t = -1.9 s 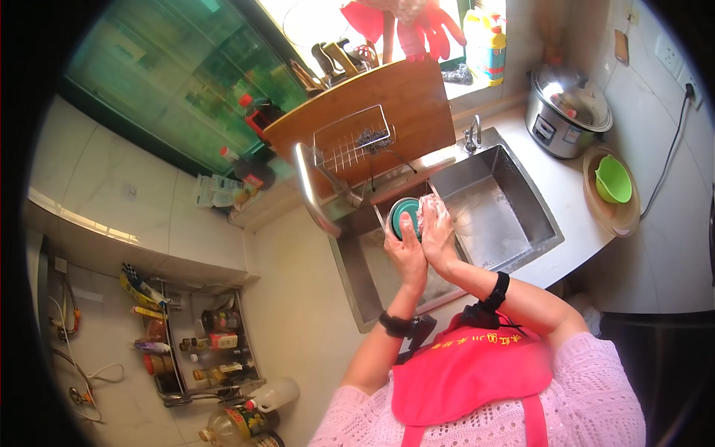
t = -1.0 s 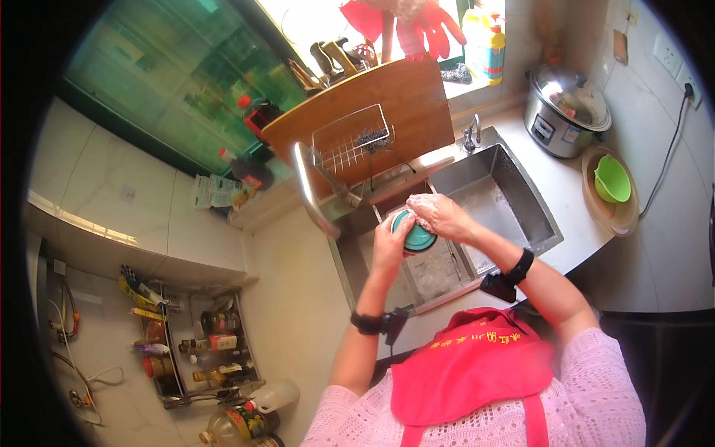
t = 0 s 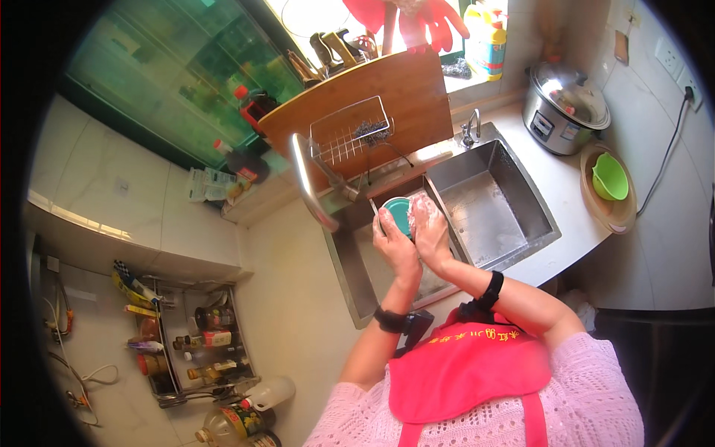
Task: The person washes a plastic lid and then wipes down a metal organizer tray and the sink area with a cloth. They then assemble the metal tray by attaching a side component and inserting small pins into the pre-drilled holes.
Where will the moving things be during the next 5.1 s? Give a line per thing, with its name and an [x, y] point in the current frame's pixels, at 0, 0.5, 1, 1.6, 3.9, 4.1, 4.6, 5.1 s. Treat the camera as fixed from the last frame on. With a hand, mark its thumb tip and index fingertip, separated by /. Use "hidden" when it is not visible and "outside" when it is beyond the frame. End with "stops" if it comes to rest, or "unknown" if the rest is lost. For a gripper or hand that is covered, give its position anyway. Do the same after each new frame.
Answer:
round teal and steel lid: [399, 217] [391, 227] [392, 237] [395, 228] [320, 290] stops
small pink and white cloth: [421, 209] [405, 234] [401, 243] [399, 219] [455, 225] [457, 225] [465, 230] [457, 238]
translucent plastic piece: [431, 273] [431, 273] [431, 273] [431, 273] [431, 273] [428, 260] [378, 248] [310, 264]
left hand: [378, 209]/[388, 206] [372, 204]/[392, 195] [386, 210]/[411, 202] [383, 209]/[403, 198] [390, 253]/[388, 242] [440, 277]/[440, 248] [387, 251]/[383, 242] [311, 264]/[304, 261]
right hand: [417, 200]/[413, 208] [406, 245]/[399, 228] [406, 253]/[397, 247] [407, 221]/[407, 204] [458, 221]/[461, 221] [463, 221]/[466, 221] [470, 225]/[472, 225] [463, 232]/[465, 233]

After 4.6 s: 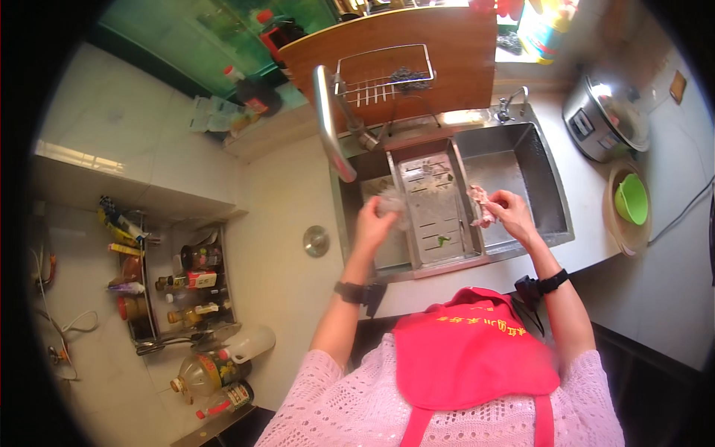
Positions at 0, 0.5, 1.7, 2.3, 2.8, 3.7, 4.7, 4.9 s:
small pink and white cloth: [481, 206] [472, 211] [492, 207] [478, 204] [449, 190] [433, 190] [428, 193] [451, 190]
translucent plastic piece: [391, 207] [310, 211] stops
thin metal straw: [463, 235] [463, 235] [463, 235] [461, 226] [434, 204] [447, 231] [493, 258] [492, 247]
left hand: [396, 210]/[393, 199] [310, 210]/[303, 206] [438, 223]/[443, 219] [428, 228]/[428, 226] [406, 205]/[414, 215] [408, 216]/[406, 228] [414, 226]/[412, 243] [410, 223]/[409, 244]
right hand: [489, 201]/[490, 202] [480, 207]/[481, 208] [502, 204]/[498, 206] [488, 198]/[485, 199] [457, 181]/[456, 182] [439, 198]/[432, 188] [440, 201]/[430, 186] [450, 170]/[449, 169]

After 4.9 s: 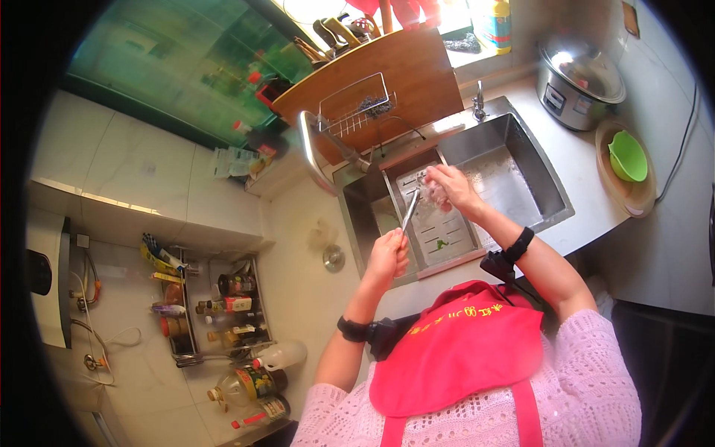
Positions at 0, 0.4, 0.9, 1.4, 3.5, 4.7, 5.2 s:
small pink and white cloth: [436, 191] [422, 201] [437, 186] [436, 201] [440, 209] [438, 177] [436, 195]
thin metal straw: [410, 212] [421, 209] [429, 197] [430, 202] [431, 201] [424, 190] [426, 196]
left hand: [401, 226]/[403, 244] [417, 205]/[415, 232] [412, 215]/[409, 241] [421, 208]/[431, 219] [426, 207]/[431, 218] [415, 204]/[420, 211] [425, 210]/[433, 217]
right hand: [430, 174]/[431, 173] [417, 193]/[421, 198] [437, 165]/[437, 172] [433, 185]/[434, 192] [440, 198]/[441, 196] [433, 178]/[433, 171] [427, 199]/[430, 192]

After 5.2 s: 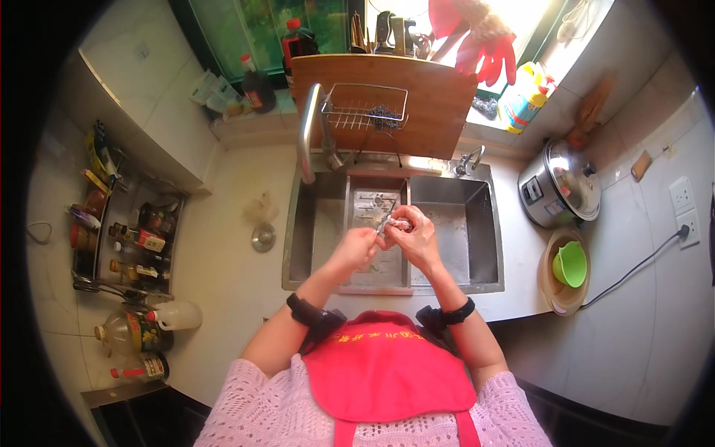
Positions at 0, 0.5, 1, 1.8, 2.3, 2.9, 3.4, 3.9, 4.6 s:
small pink and white cloth: [397, 225] [390, 228] [399, 218] [383, 230] [389, 223] [385, 219] [367, 236] [366, 236] [390, 222]
thin metal straw: [385, 220] [385, 219] [387, 222] [382, 229] [381, 233] [376, 232] [370, 234] stops
left hand: [379, 233]/[384, 242] [376, 229]/[383, 220] [378, 229]/[384, 218] [370, 236]/[378, 231] [364, 239]/[372, 233] [359, 236]/[368, 231] [359, 237]/[368, 233] [356, 241]/[365, 240] [348, 246]/[359, 249]
right hand: [388, 225]/[393, 219] [386, 224]/[391, 218] [396, 217]/[399, 215] [383, 227]/[385, 225] [381, 226]/[384, 228] [379, 224]/[380, 223] [374, 230]/[376, 231] [367, 236]/[369, 237] [388, 223]/[390, 224]

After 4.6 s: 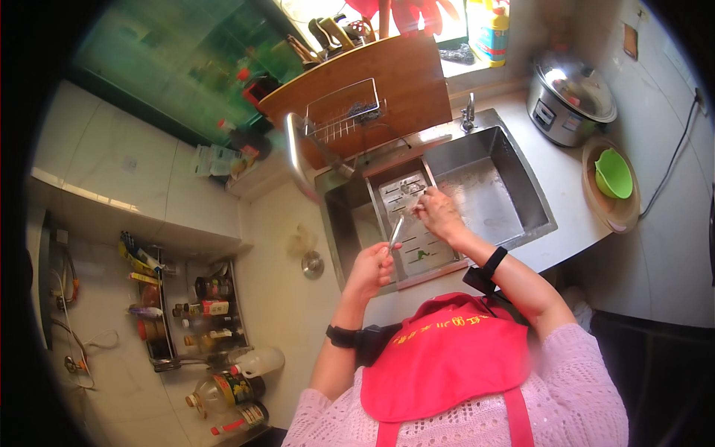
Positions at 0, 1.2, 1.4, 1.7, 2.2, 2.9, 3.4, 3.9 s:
small pink and white cloth: [417, 207] [428, 232] [430, 228] [435, 230] [381, 221] [369, 182] [395, 274] [400, 277]
thin metal straw: [397, 231] [306, 275] stops
left hand: [385, 246]/[397, 245] [308, 280]/[307, 276] [320, 260]/[319, 255] [393, 254]/[390, 249] [410, 271]/[401, 265] [407, 273]/[404, 279] [410, 277]/[396, 273] [396, 246]/[386, 238]
right hand: [415, 209]/[418, 208] [429, 222]/[430, 219] [432, 216]/[434, 213] [433, 217]/[435, 217] [387, 227]/[379, 220] [375, 175]/[370, 171] [399, 272]/[396, 268] [403, 281]/[406, 276]

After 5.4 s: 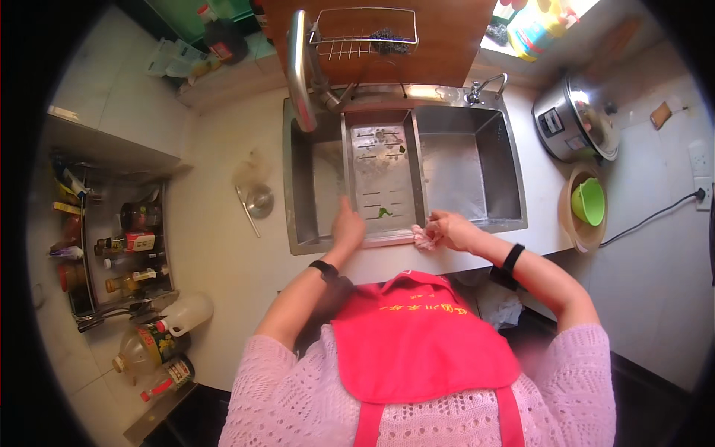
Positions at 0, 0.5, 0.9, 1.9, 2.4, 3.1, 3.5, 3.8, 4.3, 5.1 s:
small pink and white cloth: [425, 236] [412, 172] [403, 114] [392, 108] [360, 110] [354, 112] [408, 108] [341, 119] [349, 199] [354, 171]
left hand: [358, 210]/[348, 194] [357, 222]/[341, 195] stops
right hand: [429, 243]/[428, 235] [419, 168]/[418, 163] [402, 110]/[406, 107] [397, 105]/[394, 100] [377, 123]/[358, 108] [363, 124]/[358, 111] [407, 118]/[407, 103] [352, 128]/[337, 116] [361, 208]/[339, 198] [348, 168]/[349, 165]

